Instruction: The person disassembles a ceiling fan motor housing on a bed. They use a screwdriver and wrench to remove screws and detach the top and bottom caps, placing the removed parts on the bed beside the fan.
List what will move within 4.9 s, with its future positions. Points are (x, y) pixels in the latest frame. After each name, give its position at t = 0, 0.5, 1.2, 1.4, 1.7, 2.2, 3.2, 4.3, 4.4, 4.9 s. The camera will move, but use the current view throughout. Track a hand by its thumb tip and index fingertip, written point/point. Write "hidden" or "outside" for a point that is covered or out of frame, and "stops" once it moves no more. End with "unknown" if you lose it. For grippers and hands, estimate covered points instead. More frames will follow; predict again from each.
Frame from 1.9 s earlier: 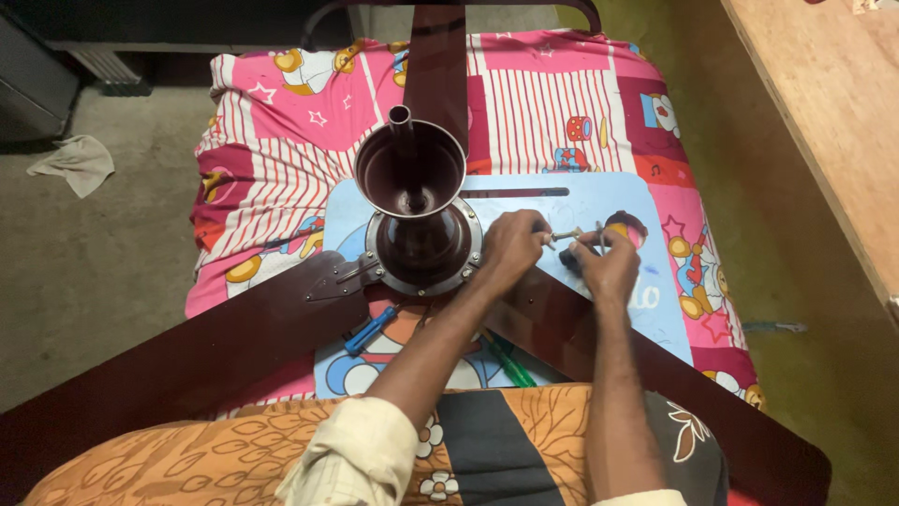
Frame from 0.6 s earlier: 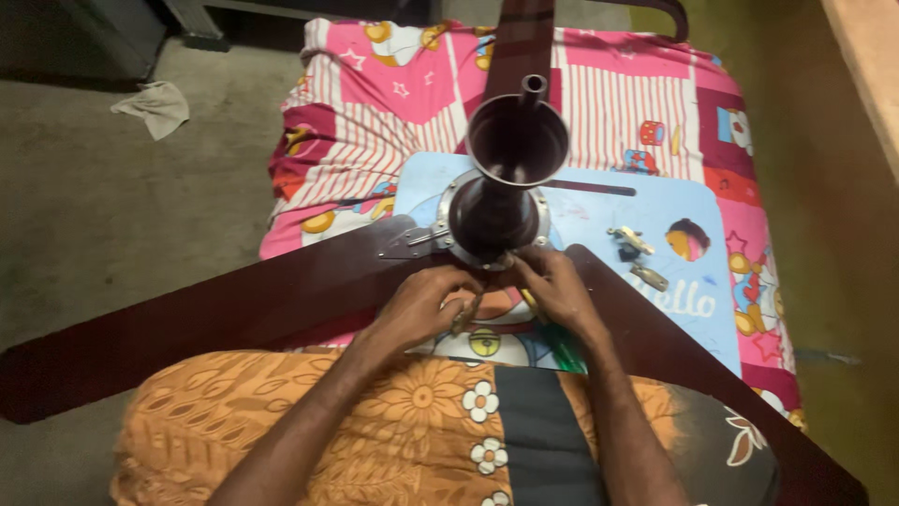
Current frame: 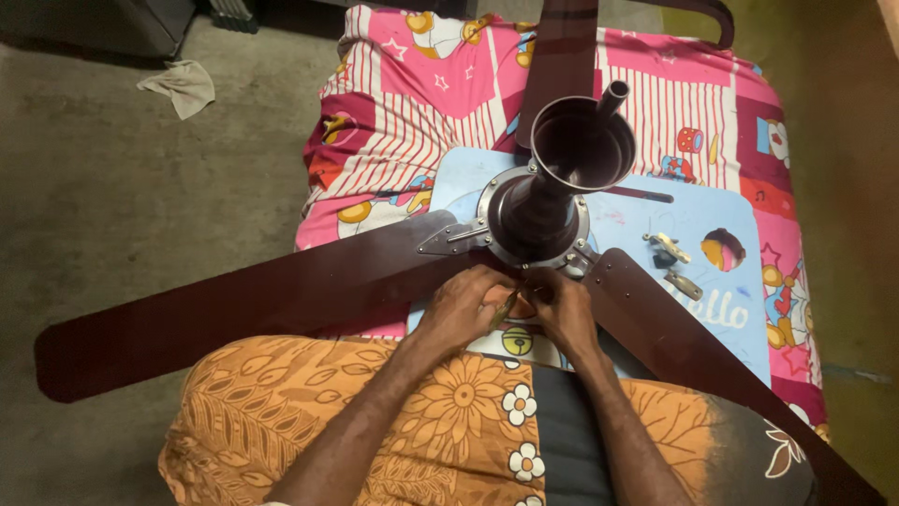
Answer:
maroon cone-shaped fan canopy: (582, 145) (582, 145) (582, 145) (582, 145) (582, 145) (580, 116) (627, 43) (586, 227) (582, 226) (547, 228)
small silver wrench: hidden hidden (557, 302) (606, 254) (608, 247) (570, 271) (503, 313) (535, 327) stops
left hand: (498, 301)/(506, 285) (469, 301)/(485, 284) (501, 277)/(502, 259) (515, 239)/(496, 185) (565, 202)/(544, 141) (571, 164)/(551, 127) (606, 129)/(584, 69) (557, 285)/(540, 231) (555, 275)/(533, 228) (528, 247)/(517, 237)
right hand: (527, 289)/(528, 272) (524, 306)/(518, 285) (549, 295)/(548, 279) (599, 255)/(589, 242) (614, 239)/(596, 234) (557, 305)/(556, 295) (490, 316)/(494, 308) (628, 246)/(600, 246) (628, 242)/(588, 244) (586, 246)/(535, 256)

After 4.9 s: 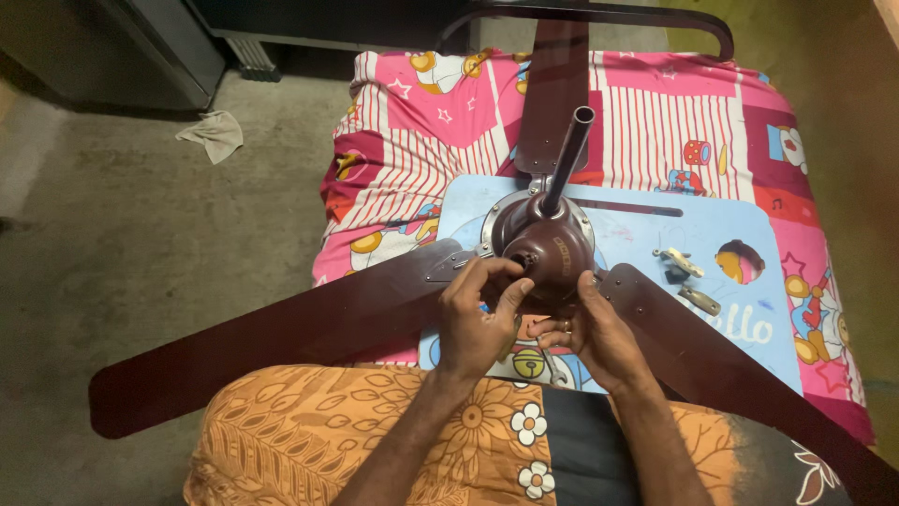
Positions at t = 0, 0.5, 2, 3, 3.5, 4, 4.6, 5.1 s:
maroon cone-shaped fan canopy: (549, 257) (518, 255) (519, 272) stops
yellow-handled screwdriver: hidden hidden (636, 295) (560, 307) (560, 309) (561, 307) (569, 303) (562, 306)
left hand: (528, 281)/(516, 271) (514, 279)/(501, 268) (498, 277)/(492, 266) stops
right hand: (591, 274)/(541, 284) (534, 299)/(510, 293) (624, 291)/(627, 281) (558, 310)/(561, 298) (554, 313)/(555, 301) (555, 310)/(557, 298) (562, 301)/(562, 290) (561, 321)/(557, 309)

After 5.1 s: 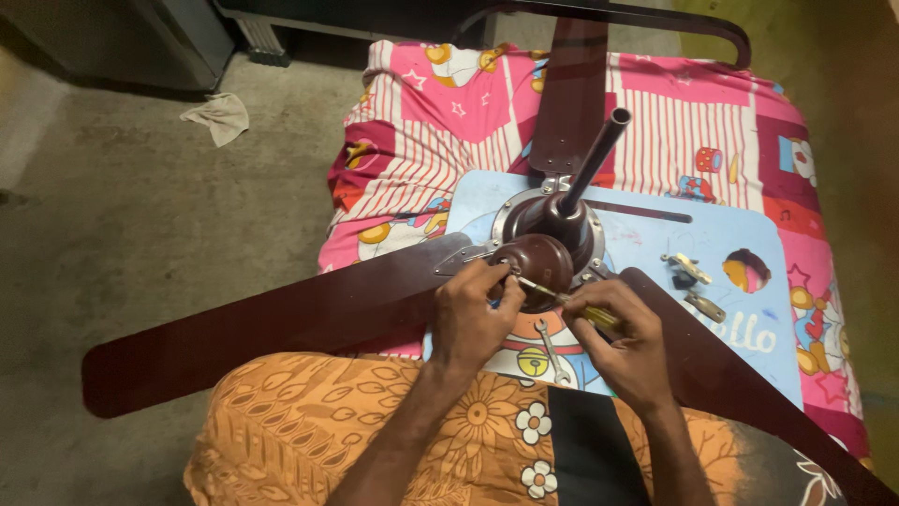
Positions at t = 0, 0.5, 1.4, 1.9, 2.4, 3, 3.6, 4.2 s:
maroon cone-shaped fan canopy: (535, 270) (581, 290) (727, 237) (718, 239) stops
yellow-handled screwdriver: (576, 305) (658, 296) (745, 286) (682, 294) (597, 305) (617, 287) (603, 281) (607, 274)
left hand: (513, 280)/(508, 267) (537, 297)/(539, 284) (492, 317)/(494, 299) (498, 324)/(491, 317) (523, 306)/(509, 291) (582, 227)/(554, 191) (558, 231)/(562, 199) (568, 236)/(564, 202)
right hand: (572, 320)/(568, 308) (596, 303)/(590, 288) (751, 254)/(748, 252) (705, 254)/(701, 241) (585, 312)/(588, 290) (614, 284)/(608, 277) (596, 285)/(599, 265) (597, 272)/(600, 253)

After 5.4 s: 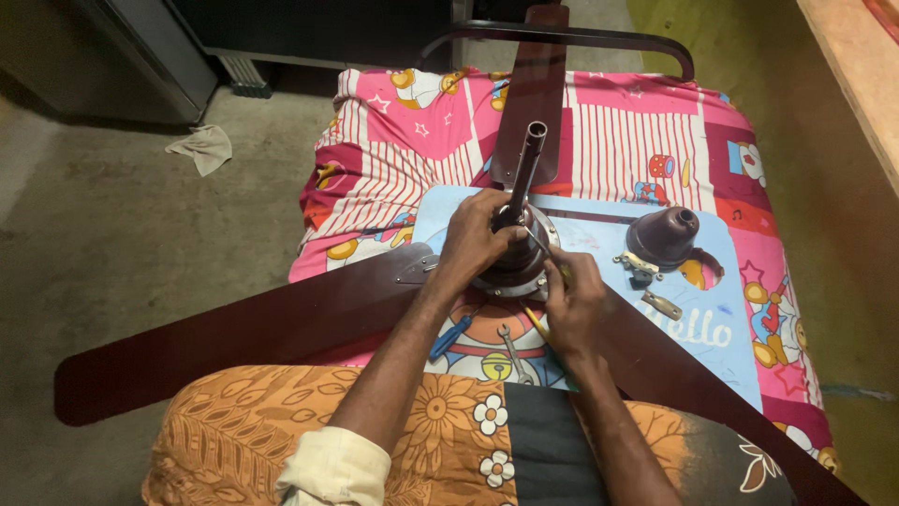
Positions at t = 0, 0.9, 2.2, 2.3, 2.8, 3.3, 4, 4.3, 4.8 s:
maroon cone-shaped fan canopy: (514, 243) (516, 244) (522, 232) (526, 216) (534, 182) (539, 189) (526, 173) (532, 192) (535, 210)
yellow-handled screwdriver: (553, 261) (560, 261) (575, 256) (585, 253) (601, 252) (601, 245) (583, 243) (600, 225) (612, 233)
left hand: (525, 234)/(522, 206) (524, 248)/(520, 204) (533, 236)/(525, 174) (535, 231)/(527, 166) (543, 199)/(531, 118) (549, 202)/(535, 134) (504, 248)/(470, 171) (522, 186)/(504, 122) (549, 182)/(559, 162)
right hand: (549, 266)/(552, 250) (548, 250)/(546, 249) (555, 248)/(562, 236) (574, 243)/(572, 236) (598, 241)/(592, 241) (597, 240)/(589, 234) (587, 245)/(577, 232) (582, 221)/(593, 210) (597, 222)/(607, 211)

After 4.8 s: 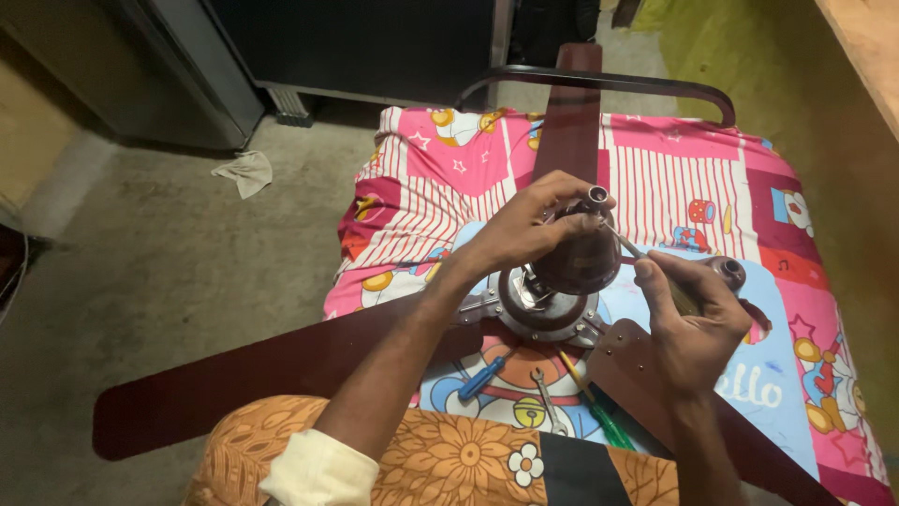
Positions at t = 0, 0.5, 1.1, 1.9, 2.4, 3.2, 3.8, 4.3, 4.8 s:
left hand: (595, 224)/(605, 203) (591, 220)/(589, 193) stops
right hand: (645, 265)/(655, 255) (644, 264)/(651, 258) (642, 265)/(650, 257) (643, 265)/(651, 258) (637, 266)/(650, 254) (632, 273)/(632, 260) (644, 263)/(658, 256) stops

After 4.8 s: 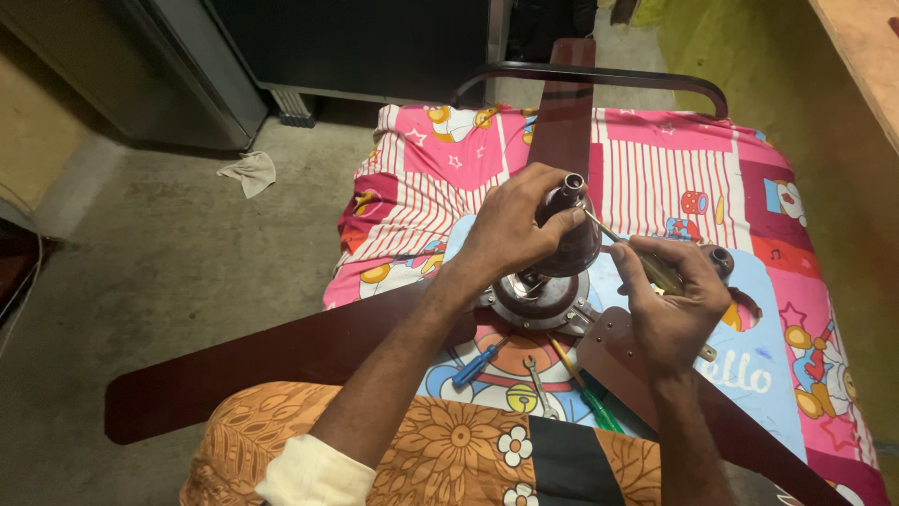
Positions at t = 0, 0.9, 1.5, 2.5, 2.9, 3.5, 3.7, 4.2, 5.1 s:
maroon cone-shaped fan canopy: (566, 236) (560, 236) (557, 231) (556, 230) (555, 228) (593, 138) (621, 151) (689, 277) (631, 256)
yellow-handled screwdriver: (643, 257) (636, 257) (632, 253) (633, 258) (634, 252) (663, 235) (689, 241) (812, 279) (791, 291)
left hand: (579, 217)/(570, 182) (572, 210)/(575, 190) (568, 206)/(573, 178) (570, 205)/(574, 185) (570, 206)/(571, 182) (581, 90)/(585, 53) (593, 116)/(598, 73) (670, 270)/(662, 243) (630, 296)/(639, 260)
right hand: (619, 250)/(634, 242) (623, 250)/(629, 238) (616, 257)/(631, 237) (622, 251)/(629, 239) (615, 256)/(627, 234) (673, 241)/(669, 226) (704, 237)/(697, 219) (783, 266)/(795, 265) (764, 279)/(769, 278)

